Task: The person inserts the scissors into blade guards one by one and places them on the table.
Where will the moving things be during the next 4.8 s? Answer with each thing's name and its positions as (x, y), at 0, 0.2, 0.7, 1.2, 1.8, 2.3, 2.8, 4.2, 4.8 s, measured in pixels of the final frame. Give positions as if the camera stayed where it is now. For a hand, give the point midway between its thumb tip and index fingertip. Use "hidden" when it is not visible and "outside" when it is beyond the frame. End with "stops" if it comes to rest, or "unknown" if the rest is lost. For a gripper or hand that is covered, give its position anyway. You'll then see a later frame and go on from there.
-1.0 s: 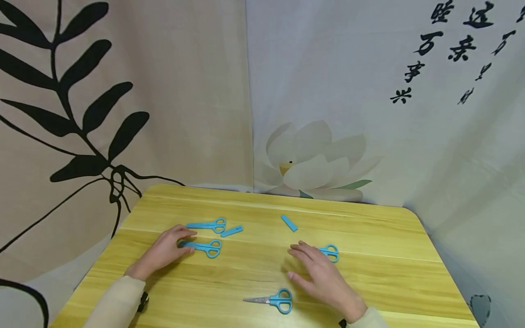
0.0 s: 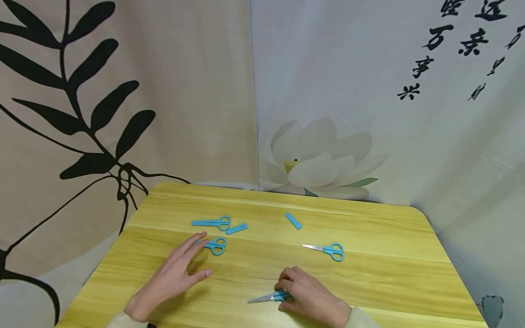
blue-handled scissors: (276, 296) (278, 299) (292, 280) (304, 269) (304, 268) (304, 268) (306, 258) (290, 253) (289, 253)
blue blade guard: (236, 229) (236, 229) (236, 229) (248, 235) (247, 238) (248, 238) (251, 234) (264, 249) (269, 252)
left hand: (206, 254) (209, 253) (236, 239) (247, 239) (247, 240) (247, 239) (250, 235) (262, 250) (267, 252)
right hand: (273, 300) (276, 298) (290, 281) (300, 271) (302, 270) (301, 269) (303, 259) (286, 255) (283, 255)

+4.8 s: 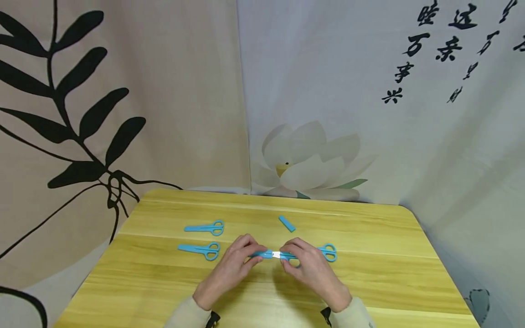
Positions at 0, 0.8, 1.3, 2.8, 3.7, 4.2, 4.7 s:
blue-handled scissors: (281, 255) (280, 254) (279, 252) (272, 261) (229, 269) (201, 272) (193, 273)
blue blade guard: (262, 254) (265, 253) (262, 251) (257, 259) (216, 268) (188, 270) (179, 271)
left hand: (260, 255) (261, 254) (257, 252) (253, 263) (213, 270) (187, 272) (180, 272)
right hand: (276, 257) (270, 256) (271, 254) (264, 262) (279, 254) (288, 254) (291, 253)

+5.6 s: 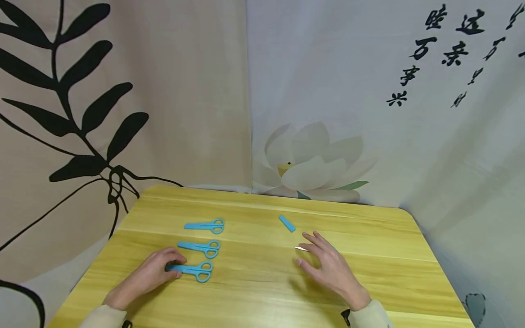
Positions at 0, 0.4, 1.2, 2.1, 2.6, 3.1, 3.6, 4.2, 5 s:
blue-handled scissors: (302, 249) (302, 249) (321, 250) (323, 253) (325, 253) (324, 253) (326, 253) (326, 255) (324, 252)
blue blade guard: (287, 223) (287, 223) (287, 223) (287, 223) (290, 228) (282, 233) (282, 233) stops
left hand: (181, 269) (193, 254) (252, 241) (283, 228) (286, 232) (281, 234) (280, 237) (280, 235) (278, 239)
right hand: (294, 253) (306, 247) (313, 255) (316, 255) (317, 255) (317, 255) (317, 256) (317, 256) (315, 251)

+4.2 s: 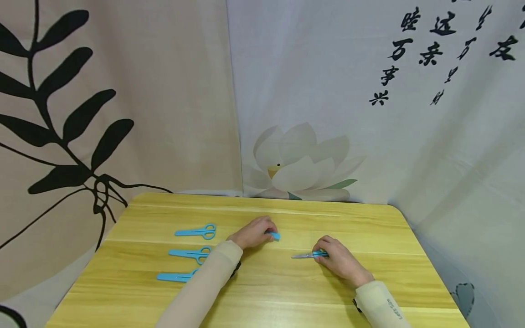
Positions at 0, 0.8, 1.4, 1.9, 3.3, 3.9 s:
blue-handled scissors: (314, 254) (314, 250) (309, 249) (300, 251) (280, 259) (275, 259)
blue blade guard: (273, 235) (271, 238) (262, 242) (251, 246) (253, 258) (255, 258)
left hand: (272, 236) (269, 241) (262, 244) (252, 247) (254, 259) (255, 260)
right hand: (309, 256) (307, 251) (304, 252) (294, 254) (276, 261) (270, 261)

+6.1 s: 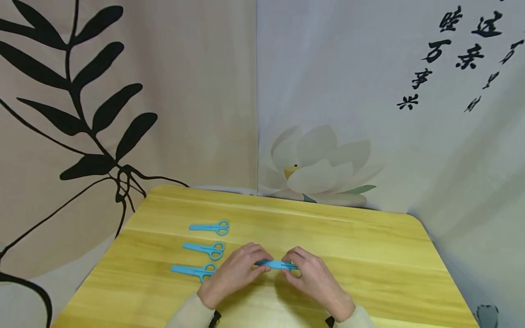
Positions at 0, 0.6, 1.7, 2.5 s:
blue-handled scissors: (287, 266) (285, 269) (238, 238) (224, 212)
blue blade guard: (272, 264) (270, 268) (223, 237) (211, 212)
left hand: (267, 266) (266, 269) (221, 238) (210, 213)
right hand: (279, 267) (275, 271) (293, 261) (294, 263)

